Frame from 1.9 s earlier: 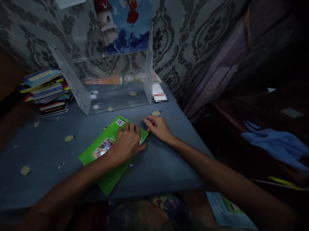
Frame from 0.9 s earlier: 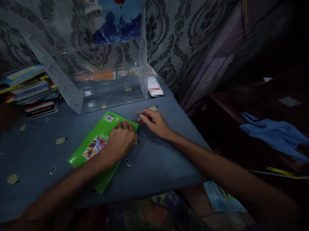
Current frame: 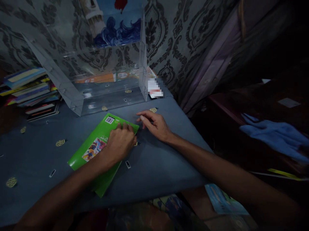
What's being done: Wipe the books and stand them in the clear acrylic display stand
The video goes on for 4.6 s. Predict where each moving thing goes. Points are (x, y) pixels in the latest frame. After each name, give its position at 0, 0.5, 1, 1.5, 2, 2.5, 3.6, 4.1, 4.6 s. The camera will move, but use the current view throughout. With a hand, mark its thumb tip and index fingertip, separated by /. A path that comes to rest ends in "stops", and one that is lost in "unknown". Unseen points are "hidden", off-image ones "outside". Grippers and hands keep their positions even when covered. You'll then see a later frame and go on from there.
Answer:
green paperback book: (102, 150) (102, 150) (101, 149) (102, 150) (106, 152) (108, 149) (112, 148) (112, 147) (111, 144)
left hand: (133, 135)/(129, 131) (132, 132)/(129, 133) (132, 131)/(129, 133) (133, 134)/(131, 130) (126, 135)/(126, 127) (124, 127)/(120, 120) (116, 126)/(120, 117) (127, 191)/(135, 158) (132, 177)/(134, 155)
right hand: (140, 117)/(135, 116) (141, 117)/(135, 115) (142, 117)/(135, 115) (136, 125)/(132, 128) (137, 124)/(138, 131) (136, 125)/(130, 117) (124, 132)/(119, 121) (125, 131)/(121, 122) (123, 130)/(120, 121)

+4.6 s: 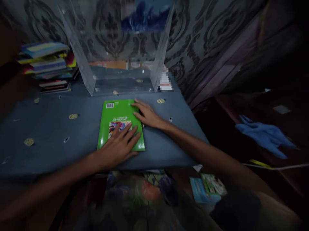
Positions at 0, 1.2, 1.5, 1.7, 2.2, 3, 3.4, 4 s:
left hand: (137, 153)/(140, 136) (147, 145)/(144, 130) (146, 145)/(143, 133) (147, 145)/(143, 133) (144, 142)/(142, 132) (143, 141)/(142, 132) (144, 145)/(143, 134) (138, 120)/(139, 113)
right hand: (132, 114)/(130, 106) (138, 121)/(134, 114) (139, 122)/(134, 114) (140, 125)/(135, 117) (141, 127)/(136, 120) (141, 130)/(135, 121) (143, 144)/(136, 120) (143, 146)/(140, 112)

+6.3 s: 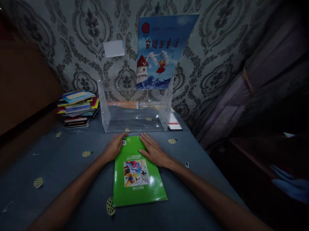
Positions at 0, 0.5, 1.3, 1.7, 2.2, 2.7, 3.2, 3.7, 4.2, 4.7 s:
right hand: (138, 150)/(138, 136) (127, 174)/(123, 155) (127, 216)/(112, 197) (137, 212)/(124, 184) (139, 208)/(126, 182) (138, 209)/(127, 182) (138, 171)/(132, 155) (141, 148)/(139, 137) (143, 143)/(140, 136) (144, 143)/(141, 136)

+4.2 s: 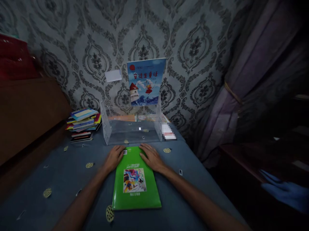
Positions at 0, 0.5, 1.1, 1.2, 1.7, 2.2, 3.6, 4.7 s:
left hand: (123, 151)/(126, 148) (123, 152)/(126, 149) (135, 155)/(138, 149) (135, 156)/(139, 149) (136, 157)/(140, 150) (143, 169)/(149, 160) (130, 152)/(134, 147) (132, 154)/(135, 149)
right hand: (140, 154)/(138, 147) (141, 153)/(139, 147) (147, 152)/(140, 145) (147, 152)/(140, 145) (147, 152)/(140, 145) (146, 152)/(140, 146) (117, 203)/(114, 183) (145, 212)/(134, 193)

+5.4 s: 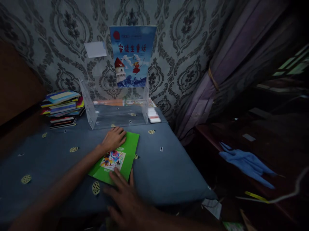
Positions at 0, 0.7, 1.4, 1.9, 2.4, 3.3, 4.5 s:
green paperback book: (115, 156) (109, 157) (105, 148) stops
left hand: (125, 137)/(126, 135) (131, 149)/(130, 144) (126, 152)/(127, 143) (127, 150)/(127, 145) (127, 149)/(126, 145) (127, 148)/(129, 140) (124, 139)/(126, 131)
right hand: (106, 211)/(101, 189) (134, 151)/(131, 161) (135, 134)/(131, 135) (135, 135)/(130, 136) (135, 136)/(131, 139) (132, 146)/(134, 151) (128, 161)/(123, 146)

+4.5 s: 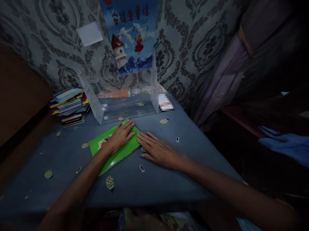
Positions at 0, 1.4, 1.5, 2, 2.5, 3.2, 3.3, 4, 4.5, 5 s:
green paperback book: (113, 144) (120, 147) (123, 144) (126, 142) (126, 143) (125, 142) (124, 143) (124, 146) (124, 147) (129, 175)
left hand: (134, 132)/(134, 124) (120, 130)/(118, 126) (118, 129)/(116, 127) (126, 128)/(130, 124) (136, 128)/(138, 121) (138, 137)/(140, 128) (138, 143)/(142, 133) (137, 166)/(136, 148) (124, 165)/(122, 148) (122, 210)/(130, 194)
right hand: (140, 155)/(133, 140) (140, 139)/(135, 131) (138, 131)/(135, 126) (136, 133)/(133, 125) (140, 149)/(134, 137) (144, 155)/(136, 142) (145, 158)/(136, 146) (147, 186)/(138, 163) (141, 185)/(134, 158) (165, 210)/(145, 198)

